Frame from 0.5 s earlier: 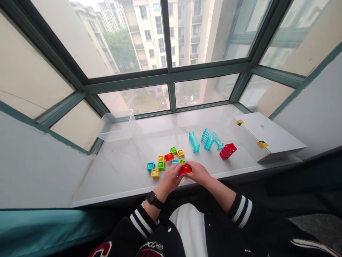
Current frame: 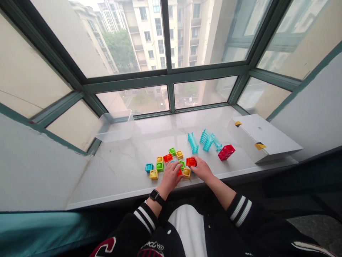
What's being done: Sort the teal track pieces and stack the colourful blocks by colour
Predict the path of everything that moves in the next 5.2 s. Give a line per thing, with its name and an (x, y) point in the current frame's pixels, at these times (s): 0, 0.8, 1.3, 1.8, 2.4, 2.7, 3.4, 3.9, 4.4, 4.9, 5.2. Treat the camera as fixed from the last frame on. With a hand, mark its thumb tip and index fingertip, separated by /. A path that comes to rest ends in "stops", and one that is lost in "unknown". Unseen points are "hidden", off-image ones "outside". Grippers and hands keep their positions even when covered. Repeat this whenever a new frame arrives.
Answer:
orange block: (191, 162) (185, 164) (191, 155) (220, 149) (190, 153) (189, 150) (180, 166) (175, 165) (172, 163) (173, 162) (172, 160)
red block: (223, 155) (223, 155) (223, 155) (205, 159) (184, 163) (176, 159) (176, 157) (175, 153) stops
red block: (227, 152) (227, 152) (227, 152) (211, 155) (192, 158) (190, 154) (187, 158) (188, 160) (188, 162) (187, 165) (179, 168)
left hand: (182, 174)/(182, 165) (175, 170)/(171, 158) (175, 170)/(172, 160) (178, 168)/(178, 160) (186, 168)/(184, 158) (173, 164)/(172, 156) (171, 165)/(171, 152) (175, 169)/(172, 160) (170, 167)/(170, 158) (174, 168)/(172, 158) (177, 175)/(178, 162)
right hand: (191, 166)/(190, 160) (184, 166)/(184, 161) (191, 155)/(191, 153) (217, 150)/(222, 146) (190, 158)/(190, 153) (188, 153)/(189, 150) (182, 168)/(179, 160) (178, 168)/(175, 158) (187, 164)/(186, 157) (186, 168)/(186, 160) (181, 172)/(179, 164)

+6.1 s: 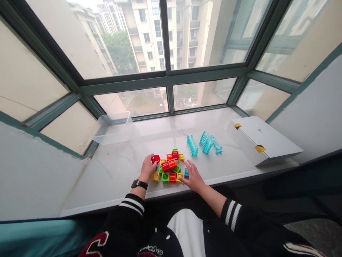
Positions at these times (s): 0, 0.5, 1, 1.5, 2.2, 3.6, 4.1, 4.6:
orange block: (172, 163) (172, 163) (158, 166) (144, 170) (143, 170) (130, 172) stops
orange block: (173, 177) (173, 177) (158, 180) (152, 181) (145, 183) (132, 184) stops
red block: (175, 155) (175, 155) (161, 160) (145, 163) (145, 163) (132, 164) stops
red block: (156, 158) (156, 162) (144, 165) (130, 169) (130, 169) (117, 172) stops
red block: (166, 166) (166, 166) (154, 173) (149, 176) (140, 179) (126, 180) stops
blue block: hidden hidden hidden (126, 177) (127, 176) (114, 179) stops
blue block: (186, 173) (177, 174) (167, 175) (157, 176) (161, 175) (146, 175) stops
yellow block: (180, 178) (176, 178) (166, 180) (154, 183) hidden (140, 184) stops
yellow block: (156, 176) (147, 179) (138, 182) (129, 184) (129, 184) (116, 187) stops
green block: (175, 151) (175, 151) (164, 156) (152, 159) (153, 159) (141, 159) stops
straight teal track pieces: (192, 146) (192, 146) (192, 146) (192, 146) (192, 146) (191, 144) (178, 161) (178, 165)
left hand: (155, 160)/(154, 155) (158, 161)/(156, 158) (143, 166)/(144, 162) (157, 182)/(153, 171) (162, 181)/(167, 174) (174, 180)/(176, 174) (175, 169)/(171, 163) (175, 172)/(172, 165)
right hand: (181, 177)/(184, 162) (174, 166)/(176, 155) (165, 167)/(164, 163) (159, 168)/(157, 164) (191, 175)/(186, 172) (190, 147)/(195, 136) (181, 165)/(182, 151) (180, 168)/(185, 158)

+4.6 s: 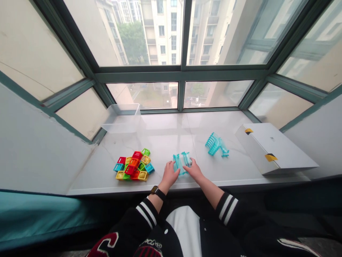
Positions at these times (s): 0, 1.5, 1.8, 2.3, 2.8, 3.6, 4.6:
straight teal track pieces: (182, 163) (181, 172) stops
curved teal track pieces: (214, 144) (207, 146) (204, 146) (175, 156) (178, 159) stops
right hand: (184, 166)/(189, 157) (205, 143)/(206, 144) (202, 144)/(201, 144) (172, 161)/(175, 159) (180, 161)/(182, 157) (190, 163)/(187, 154) (186, 160)/(185, 153)

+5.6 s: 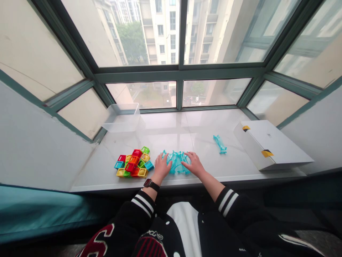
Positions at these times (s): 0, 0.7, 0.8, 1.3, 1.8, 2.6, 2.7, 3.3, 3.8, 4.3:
single teal track piece: (220, 144) (220, 144) (220, 144) (220, 144) (218, 142) (175, 167) (175, 166) hidden hidden hidden
left hand: (171, 161)/(168, 154) (170, 161)/(168, 155) (170, 162)/(167, 155) (167, 163)/(166, 155) (176, 171)/(171, 156) (167, 163)/(168, 156) (166, 162)/(167, 155) (167, 159)/(166, 156) (165, 155)/(164, 155) (174, 162)/(174, 157)
right hand: (184, 161)/(185, 154) (183, 160)/(183, 154) (183, 160)/(183, 154) (186, 156)/(185, 151) (218, 148)/(219, 144) (181, 164)/(179, 163) (182, 166)/(180, 165) (182, 164)/(180, 160) (178, 163)/(178, 159) (179, 160)/(180, 157)

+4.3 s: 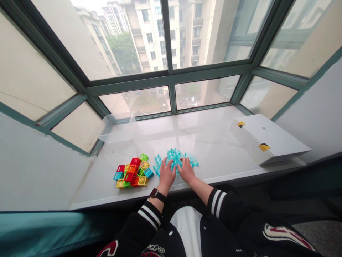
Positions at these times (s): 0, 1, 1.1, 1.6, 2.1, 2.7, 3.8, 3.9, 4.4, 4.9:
curved teal track pieces: (174, 159) (173, 159) (173, 159) (173, 157) (170, 158) (154, 160) (165, 168) stops
left hand: (173, 166)/(173, 161) (171, 172)/(169, 163) (171, 171)/(165, 160) (175, 165)/(168, 155) (176, 167)/(170, 158) (164, 167)/(159, 158) (154, 181)/(155, 186) (153, 180)/(154, 186) (153, 179)/(154, 185) (164, 154)/(162, 161)
right hand: (179, 164)/(179, 160) (176, 165)/(177, 159) (177, 164)/(178, 157) (182, 159)/(184, 153) (180, 165)/(180, 157) (168, 165)/(170, 157) (201, 172)/(200, 165) (200, 172)/(199, 166) (200, 172)/(197, 166) (189, 165)/(186, 164)

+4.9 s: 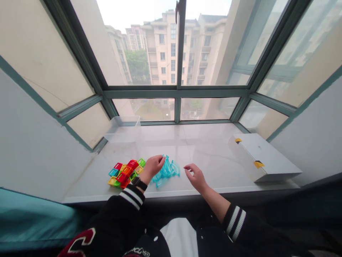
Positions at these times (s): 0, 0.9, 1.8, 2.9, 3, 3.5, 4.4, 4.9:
curved teal track pieces: (167, 170) (167, 170) (167, 170) (167, 170) (164, 162) (163, 161) (177, 164) (176, 164)
left hand: (164, 158)/(161, 165) (169, 145)/(169, 148) (153, 137)/(158, 142) (157, 168)/(154, 162) (159, 167)/(154, 160) (165, 169)/(159, 162) (175, 171)/(170, 163) (167, 184)/(163, 172)
right hand: (186, 171)/(183, 171) (152, 185)/(158, 185) (153, 209)/(160, 206) (187, 172)/(187, 169) (182, 169)/(181, 165) (171, 172)/(171, 167) (183, 175)/(182, 169) (182, 176)/(183, 167)

